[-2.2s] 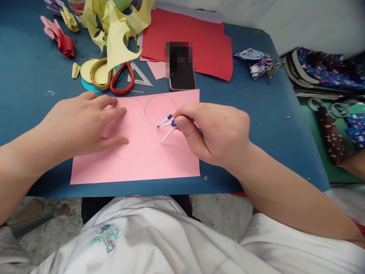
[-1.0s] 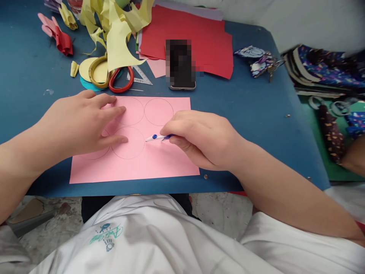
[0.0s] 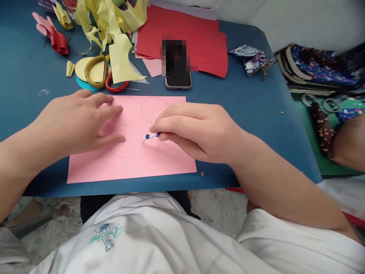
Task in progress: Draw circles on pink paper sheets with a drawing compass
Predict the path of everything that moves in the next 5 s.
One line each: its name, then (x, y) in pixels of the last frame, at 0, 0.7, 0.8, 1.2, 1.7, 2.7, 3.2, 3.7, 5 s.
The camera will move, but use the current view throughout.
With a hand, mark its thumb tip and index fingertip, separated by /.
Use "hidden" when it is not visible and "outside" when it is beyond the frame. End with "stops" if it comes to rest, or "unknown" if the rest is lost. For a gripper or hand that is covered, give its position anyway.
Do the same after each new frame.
white and blue drawing compass: (153, 137) (163, 123) (164, 123) (165, 122) (167, 122) (167, 122) (161, 126) (153, 136) (155, 133)
left hand: (123, 130)/(117, 111) (123, 132)/(128, 111) (123, 131)/(122, 113) (123, 132)/(129, 108) (123, 131)/(126, 105) (120, 133)/(116, 111) (121, 130)/(117, 111) (122, 130)/(122, 113) (123, 129)/(118, 112)
right hand: (159, 129)/(148, 142) (170, 120)/(161, 123) (170, 120)/(161, 122) (170, 115)/(163, 120) (170, 116)/(166, 120) (174, 119)/(165, 120) (170, 128)/(161, 130) (163, 130)/(155, 142) (165, 128)/(149, 138)

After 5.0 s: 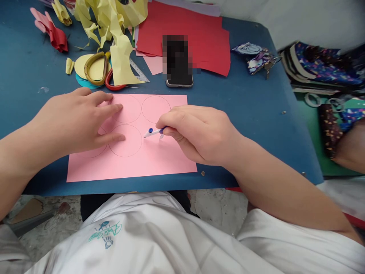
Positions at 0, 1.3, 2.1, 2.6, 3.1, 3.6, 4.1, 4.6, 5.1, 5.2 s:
white and blue drawing compass: (155, 132) (163, 124) (162, 125) (157, 133) (162, 146) (150, 132) (173, 124) (162, 146) (153, 124) (156, 124)
right hand: (165, 127)/(149, 137) (170, 123)/(166, 129) (171, 120)/(160, 124) (168, 127)/(158, 130) (179, 127)/(163, 146) (159, 110)/(157, 127) (191, 117)/(199, 129) (176, 144)/(190, 167) (152, 99)/(169, 117) (159, 101)/(174, 119)

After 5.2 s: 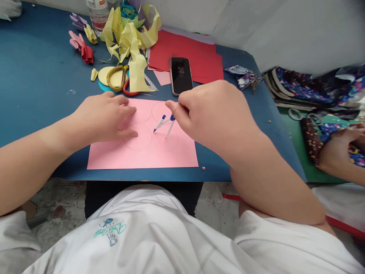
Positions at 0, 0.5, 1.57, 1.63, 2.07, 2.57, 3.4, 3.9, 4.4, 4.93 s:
white and blue drawing compass: (167, 123) (163, 143) (173, 117) (171, 118) (168, 124) (165, 130) (170, 141) (173, 148) (170, 122) (163, 131)
left hand: (134, 131)/(131, 116) (135, 132)/(137, 115) (135, 132)/(133, 115) (135, 132)/(134, 116) (136, 132)/(139, 115) (135, 132)/(133, 116) (135, 131)/(134, 116) (133, 132)/(131, 114) (134, 132)/(132, 115) (133, 130)/(131, 113)
right hand: (171, 104)/(182, 119) (176, 139)/(189, 155) (178, 109)/(169, 111) (175, 110)/(164, 113) (181, 119)/(161, 124) (180, 121)/(171, 134) unknown

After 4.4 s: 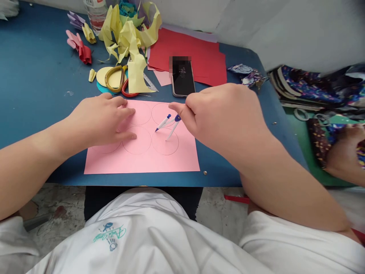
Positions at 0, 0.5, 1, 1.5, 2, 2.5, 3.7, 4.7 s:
white and blue drawing compass: (170, 124) (163, 134) (184, 139) (173, 126) (164, 142) (166, 143) (181, 144) (176, 125)
right hand: (174, 106)/(190, 120) (168, 123)/(182, 133) (202, 131)/(206, 143) (185, 110)/(173, 126) (189, 131)/(169, 148) (177, 127)/(163, 140) (189, 144)/(201, 158) (184, 110)/(210, 122)

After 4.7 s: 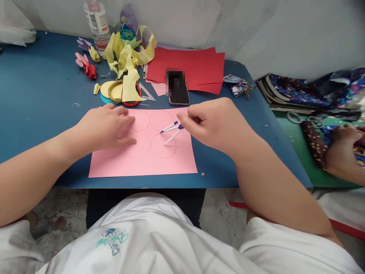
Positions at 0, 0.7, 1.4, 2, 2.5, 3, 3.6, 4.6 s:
white and blue drawing compass: (173, 130) (175, 129) (182, 120) (183, 100) (180, 103) (188, 106) hidden hidden
left hand: (133, 138)/(130, 124) (130, 134)/(130, 120) (130, 134)/(128, 119) (130, 134)/(130, 119) (130, 133)/(129, 120) (130, 132)/(129, 120) (136, 127)/(131, 118) (130, 118)/(126, 109)
right hand: (179, 117)/(202, 127) (173, 117)/(190, 128) (179, 105)/(193, 120) (187, 92)/(197, 99) (177, 110)/(186, 104) (187, 116)/(193, 112) (172, 128)/(175, 109) (180, 111)/(183, 112)

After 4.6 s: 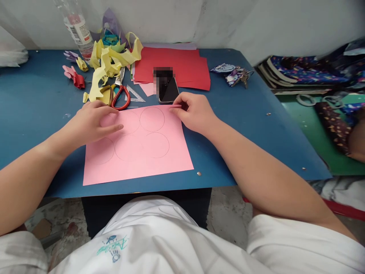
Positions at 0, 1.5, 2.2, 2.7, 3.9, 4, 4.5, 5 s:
right hand: (171, 110)/(174, 111) (172, 113)/(170, 113) (171, 113)/(176, 111) (171, 113)/(178, 112) (175, 123)/(167, 117) (172, 123)/(165, 118) (164, 125)/(162, 112) (163, 123)/(165, 106)

